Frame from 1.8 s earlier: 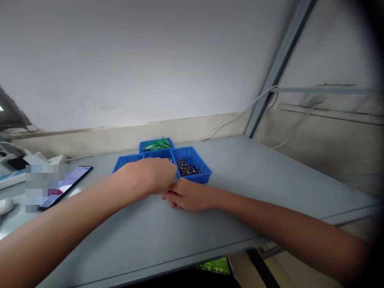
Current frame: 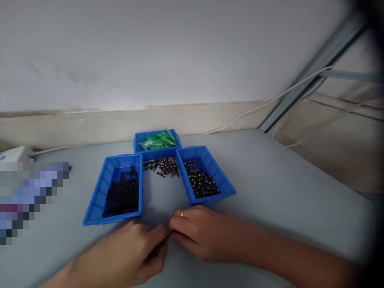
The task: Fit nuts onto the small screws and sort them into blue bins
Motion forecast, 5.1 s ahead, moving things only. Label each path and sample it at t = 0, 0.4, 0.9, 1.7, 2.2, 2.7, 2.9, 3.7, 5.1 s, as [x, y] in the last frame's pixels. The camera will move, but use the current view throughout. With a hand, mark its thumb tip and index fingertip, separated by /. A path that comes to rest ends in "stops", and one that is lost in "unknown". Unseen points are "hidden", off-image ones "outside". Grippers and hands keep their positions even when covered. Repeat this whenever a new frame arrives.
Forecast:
small black screw: [169, 234] [170, 236] [167, 237] [167, 233] [165, 232] [170, 229] [171, 226] [169, 231] [172, 236]
left hand: [159, 246]/[157, 258] [160, 246]/[161, 250] [156, 248]/[160, 245] [163, 239]/[155, 245] [163, 240]/[160, 246] [163, 240]/[169, 231] [161, 240]/[169, 227] [167, 241]/[160, 246] [165, 244]/[158, 257]
right hand: [176, 235]/[177, 238] [176, 238]/[177, 240] [172, 241]/[175, 243] [178, 238]/[183, 242] [176, 237]/[178, 237] [175, 230]/[176, 238] [177, 229]/[179, 238] [174, 240]/[181, 238] [181, 248]/[173, 239]

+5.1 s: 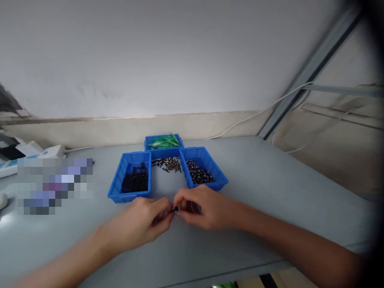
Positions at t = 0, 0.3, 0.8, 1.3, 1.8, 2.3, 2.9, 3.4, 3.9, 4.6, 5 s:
left hand: [169, 215]/[164, 225] [148, 184]/[143, 190] [159, 220]/[148, 228] [162, 227]/[154, 236] [163, 209]/[160, 210] [162, 206]/[159, 209] [163, 208]/[162, 208] [163, 211]/[160, 214] [167, 213]/[165, 215] [165, 211]/[162, 215] [168, 213]/[165, 214]
right hand: [181, 217]/[176, 212] [176, 217]/[170, 214] [158, 206]/[159, 186] unknown

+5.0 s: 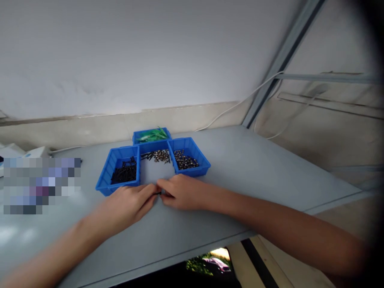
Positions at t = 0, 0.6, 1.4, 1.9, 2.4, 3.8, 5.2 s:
left hand: [155, 199]/[153, 200] [152, 196]/[148, 200] [144, 196]/[147, 199] [150, 196]/[148, 201] [154, 196]/[153, 196] [155, 199]/[151, 203] [154, 201]/[149, 206]
right hand: [162, 198]/[161, 194] [163, 193]/[165, 191] [159, 191]/[162, 188] [161, 192]/[164, 191] [160, 194]/[164, 195] [159, 196]/[164, 196] [161, 197]/[166, 195]

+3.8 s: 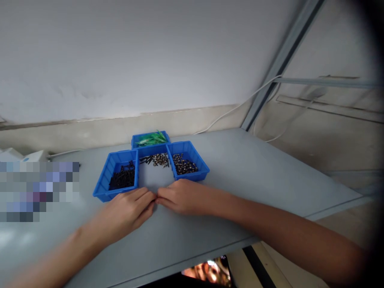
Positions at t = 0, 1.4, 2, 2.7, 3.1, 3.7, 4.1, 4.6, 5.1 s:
left hand: [154, 204]/[150, 209] [153, 206]/[147, 212] [153, 204]/[151, 204] [152, 202]/[149, 206] [153, 204]/[153, 204] [150, 200]/[148, 201] [149, 201]/[150, 202] [150, 199]/[150, 200] [154, 205]/[155, 205]

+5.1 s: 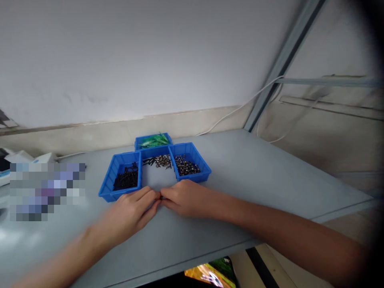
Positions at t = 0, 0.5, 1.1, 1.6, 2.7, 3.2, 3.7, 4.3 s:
left hand: [156, 206]/[157, 207] [156, 208]/[154, 209] [153, 202]/[155, 199] [156, 210]/[157, 207] [154, 205]/[156, 202] [151, 204]/[150, 206] [152, 204]/[149, 207] [154, 205]/[157, 201]

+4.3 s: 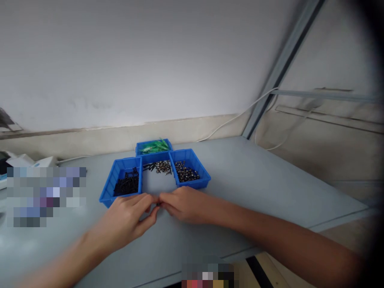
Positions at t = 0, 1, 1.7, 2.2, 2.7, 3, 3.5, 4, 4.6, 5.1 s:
left hand: [155, 210]/[158, 206] [155, 210]/[155, 209] [140, 194]/[141, 192] [138, 191]/[140, 189] [155, 221]/[148, 227] [155, 214]/[149, 217] [154, 208]/[149, 211] [153, 211]/[151, 211] [152, 210]/[155, 206] [153, 210]/[152, 210]
right hand: [164, 206]/[166, 208] [163, 207]/[166, 208] [163, 204]/[164, 205] [166, 173]/[164, 178] [159, 176]/[157, 180] [159, 204]/[161, 207] [157, 203]/[159, 205] [160, 205]/[162, 208] [160, 206]/[165, 213] [159, 204]/[163, 213]

